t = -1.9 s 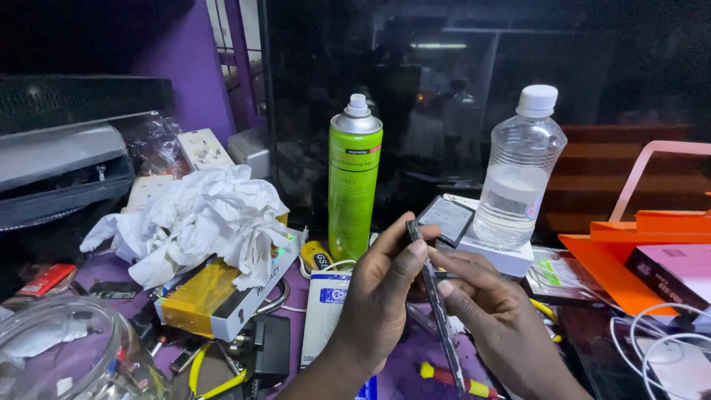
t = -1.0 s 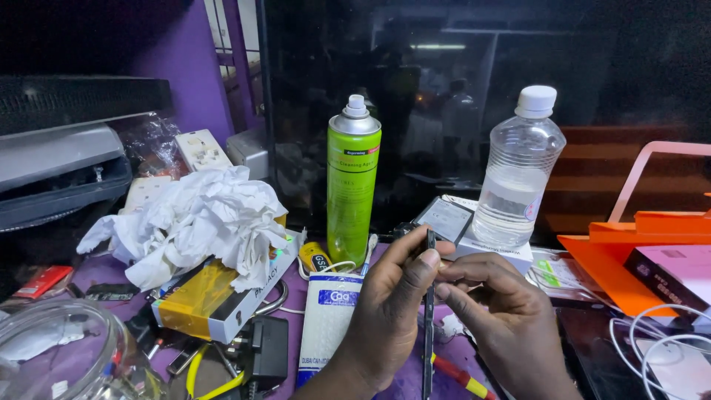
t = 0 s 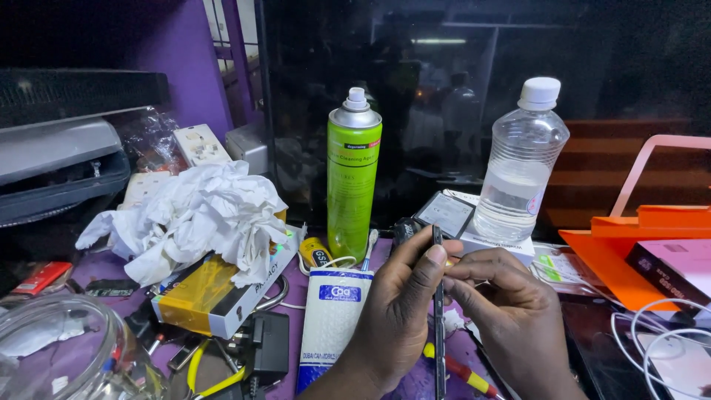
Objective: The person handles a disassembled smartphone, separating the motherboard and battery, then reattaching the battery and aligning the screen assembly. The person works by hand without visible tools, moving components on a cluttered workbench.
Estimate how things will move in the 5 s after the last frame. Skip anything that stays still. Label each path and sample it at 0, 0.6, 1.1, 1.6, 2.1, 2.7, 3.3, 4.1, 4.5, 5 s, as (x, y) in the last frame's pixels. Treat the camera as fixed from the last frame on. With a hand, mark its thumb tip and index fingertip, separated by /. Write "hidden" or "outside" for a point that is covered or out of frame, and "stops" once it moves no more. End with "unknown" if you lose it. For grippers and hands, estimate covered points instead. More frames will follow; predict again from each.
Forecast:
disassembled smartphone with exposed green motherboard: (438, 318) (424, 310) (416, 300) (417, 303) (412, 300) (423, 313) (428, 321) (440, 294) stops
left hand: (434, 251)/(445, 226) (415, 242)/(448, 232) (400, 236)/(434, 227) (406, 240)/(431, 220) (393, 231)/(438, 228) (417, 247)/(458, 228) (440, 262)/(472, 233) (463, 282)/(465, 248) (468, 289)/(469, 260) (465, 289)/(470, 260)
right hand: (447, 286)/(442, 272) (434, 293)/(428, 267) (432, 293)/(417, 263) (429, 295)/(417, 260) (430, 298)/(418, 260) (452, 276)/(449, 266) (460, 283)/(460, 275) (473, 277)/(472, 240) (474, 285)/(475, 251) (474, 294)/(475, 247)

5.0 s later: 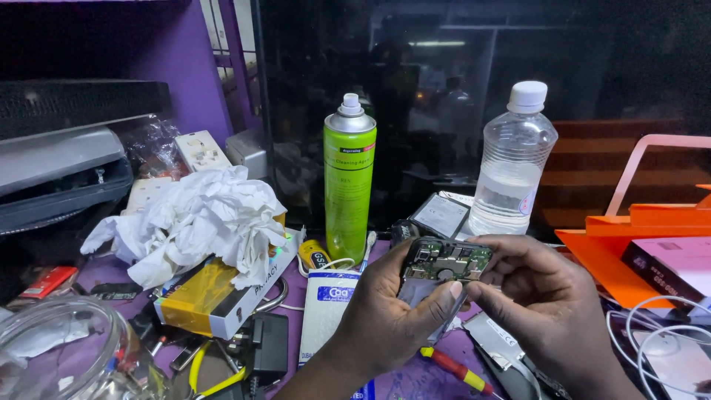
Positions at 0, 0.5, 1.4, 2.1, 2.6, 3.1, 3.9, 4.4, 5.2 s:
disassembled smartphone with exposed green motherboard: (431, 291) (429, 290) (428, 288) (429, 286) (431, 285) (441, 280) (446, 281) (439, 284) (438, 285)
left hand: (457, 286)/(462, 258) (455, 282)/(461, 257) (454, 281)/(455, 261) (453, 283)/(459, 261) (456, 282)/(459, 258) (455, 285)/(455, 241) (457, 291)/(464, 238) (451, 292)/(461, 247) (451, 293)/(459, 248)
right hand: (467, 291)/(468, 246) (466, 292)/(468, 247) (471, 291)/(469, 253) (466, 286)/(466, 262) (466, 286)/(466, 257) (467, 281)/(459, 239) (468, 281)/(460, 241) (463, 287)/(459, 254) (461, 286)/(458, 250)

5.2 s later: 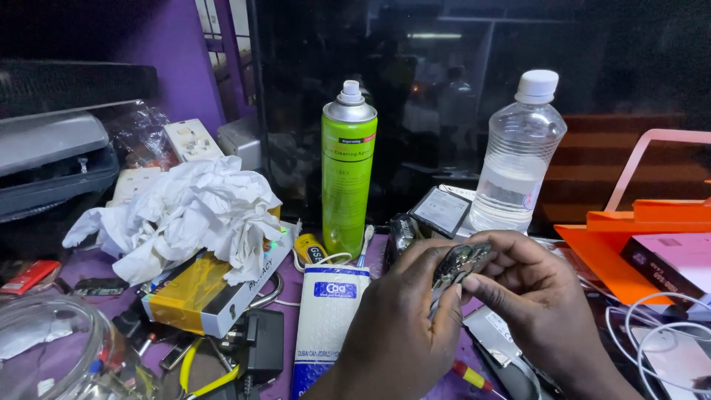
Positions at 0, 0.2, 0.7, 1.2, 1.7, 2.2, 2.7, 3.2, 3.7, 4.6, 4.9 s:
disassembled smartphone with exposed green motherboard: (443, 283) (436, 285) (432, 283) (426, 285) (424, 288) (425, 286) (423, 286) (419, 292) (417, 291) (415, 296) (413, 316)
left hand: (459, 292)/(467, 245) (466, 279)/(463, 253) (461, 279)/(469, 256) (457, 282)/(458, 264) (457, 284)/(457, 266) (452, 283)/(455, 271) (453, 284)/(456, 273) (454, 278)/(453, 252) (444, 280)/(444, 261) (441, 279)/(445, 258) (432, 274)/(439, 254)
right hand: (466, 284)/(463, 246) (465, 285)/(463, 246) (467, 292)/(463, 245) (457, 291)/(456, 247) (457, 291)/(453, 250) (455, 287)/(447, 246) (453, 287)/(445, 245) (453, 285)/(443, 246) (452, 286)/(441, 245) (452, 291)/(438, 246) (467, 287)/(440, 233)

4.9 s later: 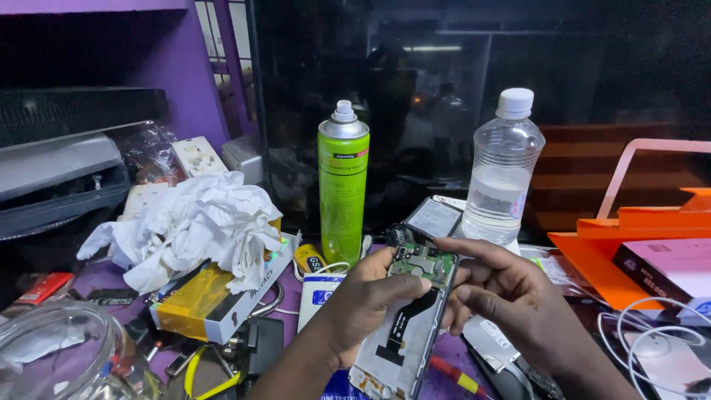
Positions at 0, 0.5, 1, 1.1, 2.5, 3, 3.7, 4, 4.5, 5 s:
disassembled smartphone with exposed green motherboard: (408, 319) (407, 327) (410, 332) (410, 330) (435, 304) stops
left hand: (425, 278)/(433, 260) (428, 290)/(448, 272) (428, 298)/(446, 274) (428, 293)/(424, 262) (444, 304)/(452, 285) (443, 330)/(453, 287) (441, 336)/(452, 274) (440, 336)/(451, 276) (445, 309)/(455, 278) (435, 332)/(452, 286)
right hand: (457, 290)/(433, 240) (451, 312)/(442, 262) (439, 309)/(439, 302) (439, 303)/(437, 295) (465, 273)/(457, 240) stops

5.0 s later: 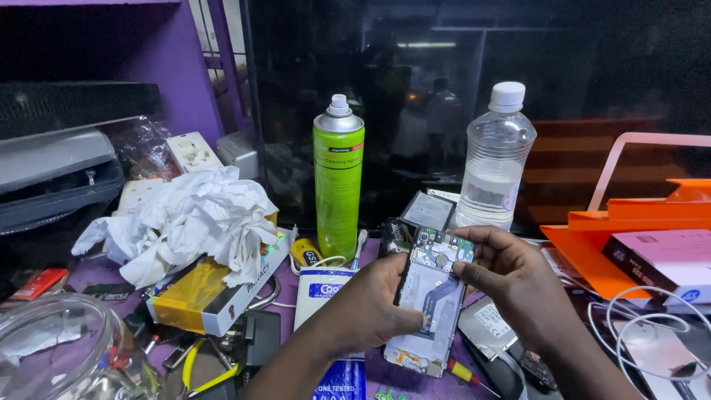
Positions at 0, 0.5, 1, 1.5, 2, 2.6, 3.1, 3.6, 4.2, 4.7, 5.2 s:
disassembled smartphone with exposed green motherboard: (430, 300) (428, 299) (419, 301) (416, 302) (417, 301) (411, 297) (396, 273) (410, 275) (418, 286) (428, 301) (428, 303)
left hand: (426, 323)/(443, 278) (429, 320)/(439, 272) (437, 284)/(424, 284) (440, 281)/(410, 294) (442, 280)/(425, 288) (435, 279)/(422, 280) (408, 261)/(402, 242) (417, 297)/(411, 247) (424, 289)/(425, 257) (435, 274)/(423, 279) (436, 287)/(427, 293)
right hand: (457, 268)/(450, 236) (457, 264)/(447, 236) (448, 271)/(441, 240) (442, 280)/(434, 243) (443, 282)/(435, 243) (440, 277)/(426, 234) (438, 271)/(422, 258) (436, 277)/(432, 261) (429, 276)/(437, 280) (443, 264)/(440, 276) (434, 271)/(436, 271)

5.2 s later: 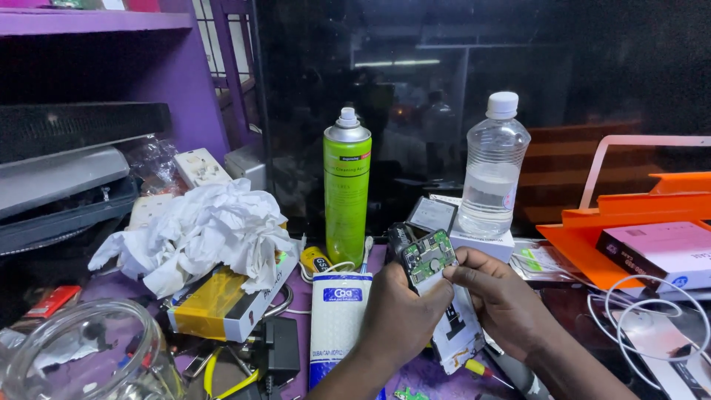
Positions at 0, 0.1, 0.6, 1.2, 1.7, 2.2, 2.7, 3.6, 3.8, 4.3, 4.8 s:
disassembled smartphone with exposed green motherboard: (442, 301) (441, 301) (441, 298) (390, 268) (384, 268) (395, 264) (389, 256) (402, 274) (396, 272) (400, 275) (407, 277)
flat black phone battery with grey label: (432, 216) (432, 216) (432, 216) (432, 216) (432, 216) (432, 216) (430, 226) (425, 249) (414, 261) (406, 282) (411, 285)
left hand: (450, 284)/(442, 291) (446, 284)/(450, 281) (446, 256)/(443, 263) (388, 229)/(370, 221) (379, 225)/(367, 218) (388, 220)/(374, 217) (389, 215)/(387, 215) (344, 203)/(392, 197) (338, 203)/(402, 206) (343, 207)/(407, 228) (355, 204)/(418, 228)
right hand: (445, 271)/(447, 271) (449, 263)/(448, 272) (449, 257)/(439, 274) (478, 235)/(462, 259) (468, 245)/(472, 276) (462, 250)/(460, 249) (412, 236)/(412, 194) (444, 282)/(418, 252) (428, 308)/(402, 268) (410, 337)/(390, 291) (417, 328)/(399, 299)

